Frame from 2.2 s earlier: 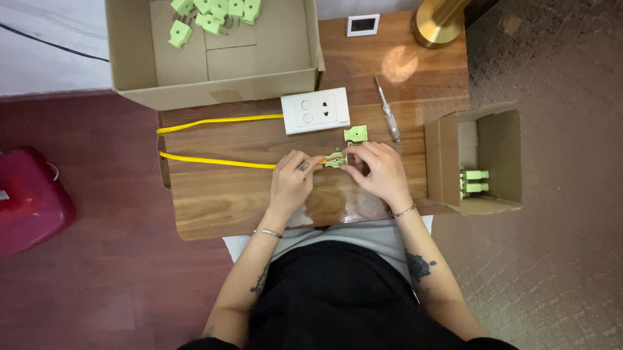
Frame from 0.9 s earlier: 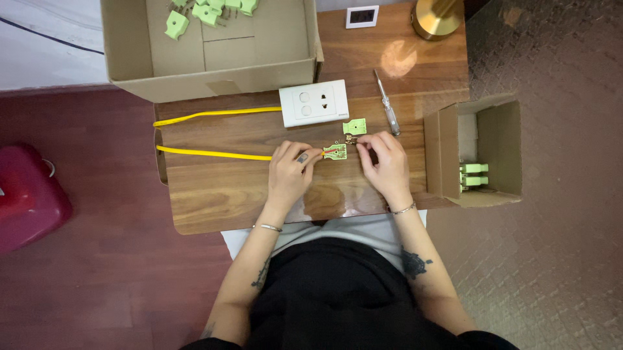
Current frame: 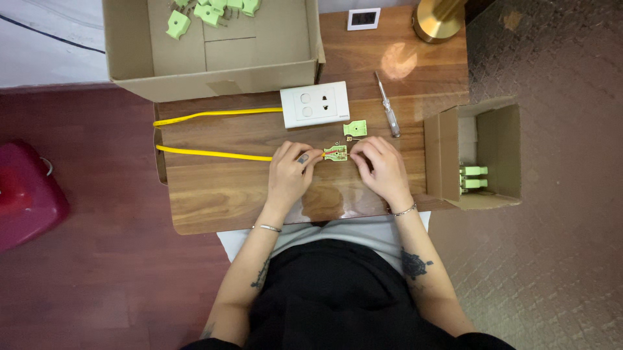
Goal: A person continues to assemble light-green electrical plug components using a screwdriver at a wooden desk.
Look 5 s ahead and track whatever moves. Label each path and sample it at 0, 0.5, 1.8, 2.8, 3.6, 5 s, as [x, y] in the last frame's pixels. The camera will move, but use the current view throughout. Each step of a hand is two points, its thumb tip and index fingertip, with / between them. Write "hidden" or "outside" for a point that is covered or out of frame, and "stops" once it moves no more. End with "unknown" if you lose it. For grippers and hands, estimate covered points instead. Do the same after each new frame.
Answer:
right hand: [353, 155]/[352, 154] [350, 156]/[349, 155] [364, 142]/[362, 140] [352, 149]/[352, 147] [346, 154]/[346, 146] [361, 139]/[366, 123]

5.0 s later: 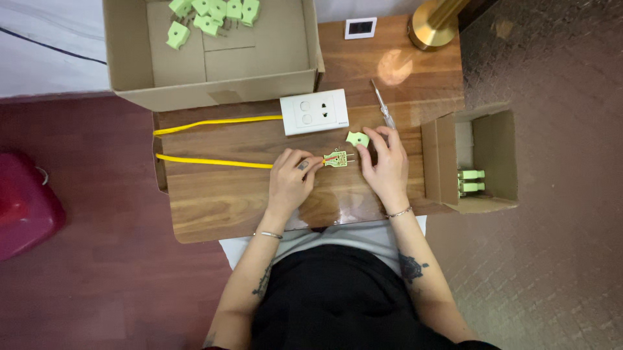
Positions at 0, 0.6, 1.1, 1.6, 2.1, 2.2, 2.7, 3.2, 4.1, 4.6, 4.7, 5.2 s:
light-green plug cover: [358, 139] [348, 148] [337, 160] [336, 160] [335, 163] [336, 164] [339, 165] hidden hidden hidden hidden hidden
left hand: [321, 164]/[321, 163] [320, 164]/[321, 163] [321, 165]/[321, 164] [322, 165]/[321, 164] [326, 168]/[322, 161] [328, 171]/[325, 159] [334, 169]/[335, 160] [331, 167]/[333, 170] [327, 171]/[333, 169] [321, 161]/[326, 160] [317, 161]/[324, 158] [320, 158]/[319, 155]
right hand: [359, 147]/[365, 132] [349, 156]/[351, 139] [340, 168]/[338, 151] [337, 168]/[336, 153] [337, 170]/[336, 157] [337, 171]/[337, 160] [342, 168]/[343, 158] [342, 169]/[346, 163] [341, 172]/[340, 157] stops

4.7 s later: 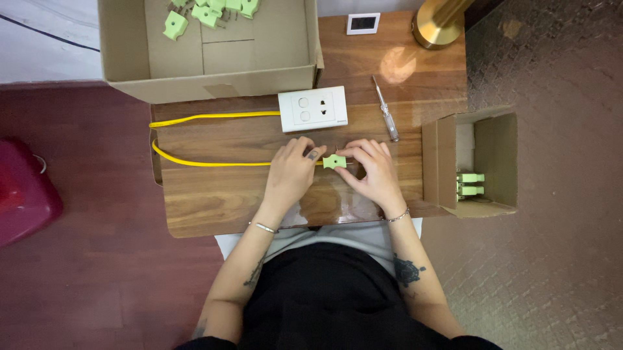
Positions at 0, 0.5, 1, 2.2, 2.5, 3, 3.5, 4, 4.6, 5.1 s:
light-green plug body: [335, 161] [335, 161] [335, 161] [340, 161] [340, 161] [339, 161] [340, 161] [339, 162] [339, 164] [327, 145]
left hand: [315, 158]/[321, 154] [318, 154]/[316, 151] [317, 154]/[316, 152] [333, 165]/[334, 161] [331, 166]/[333, 162] [330, 169]/[332, 163] [330, 173]/[329, 166] [328, 170]/[327, 167] [329, 170]/[332, 164] [326, 155]/[324, 146]
right hand: [337, 169]/[338, 156] [337, 169]/[338, 156] [337, 168]/[337, 156] [336, 169]/[338, 156] [337, 169]/[338, 156] [337, 169]/[338, 156] [337, 169]/[338, 156] [337, 169]/[338, 157] [339, 170]/[345, 148] [343, 157]/[346, 145]

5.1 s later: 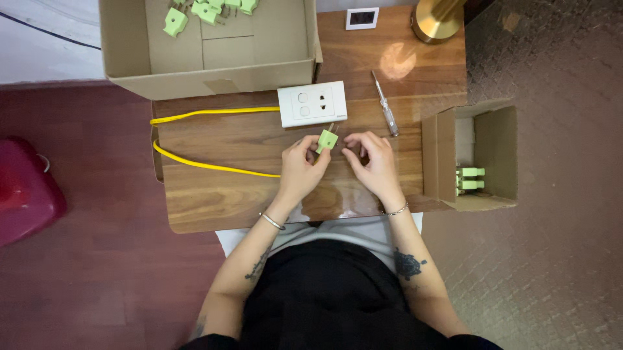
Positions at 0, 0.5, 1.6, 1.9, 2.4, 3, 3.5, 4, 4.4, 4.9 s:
clear-handled screwdriver: [386, 104] [386, 104] [386, 104] [386, 104] [386, 104] [384, 107] [386, 135] [363, 163] [357, 163] [356, 162]
right hand: [343, 152]/[346, 141] [337, 144]/[339, 143] [335, 148]/[337, 151] [335, 148]/[341, 148] [358, 133]/[357, 130] [384, 121]/[394, 123] [388, 143]/[393, 140] [369, 172]/[369, 167] [368, 175]/[365, 170] [369, 177]/[363, 172]

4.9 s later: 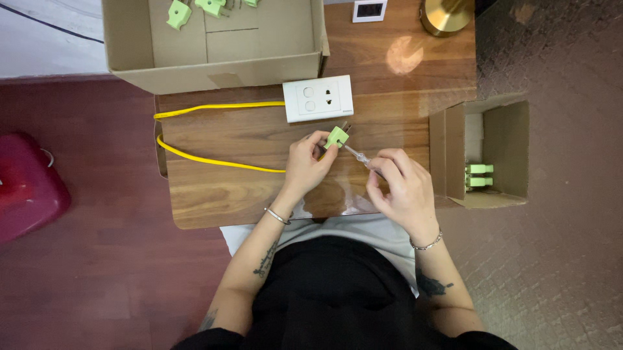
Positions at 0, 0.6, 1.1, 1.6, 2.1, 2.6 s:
right hand: [376, 173]/[370, 168] [367, 164]/[371, 159] [372, 162]/[373, 152] [371, 161]/[373, 153] [372, 157]/[373, 151] [373, 158]/[372, 147]

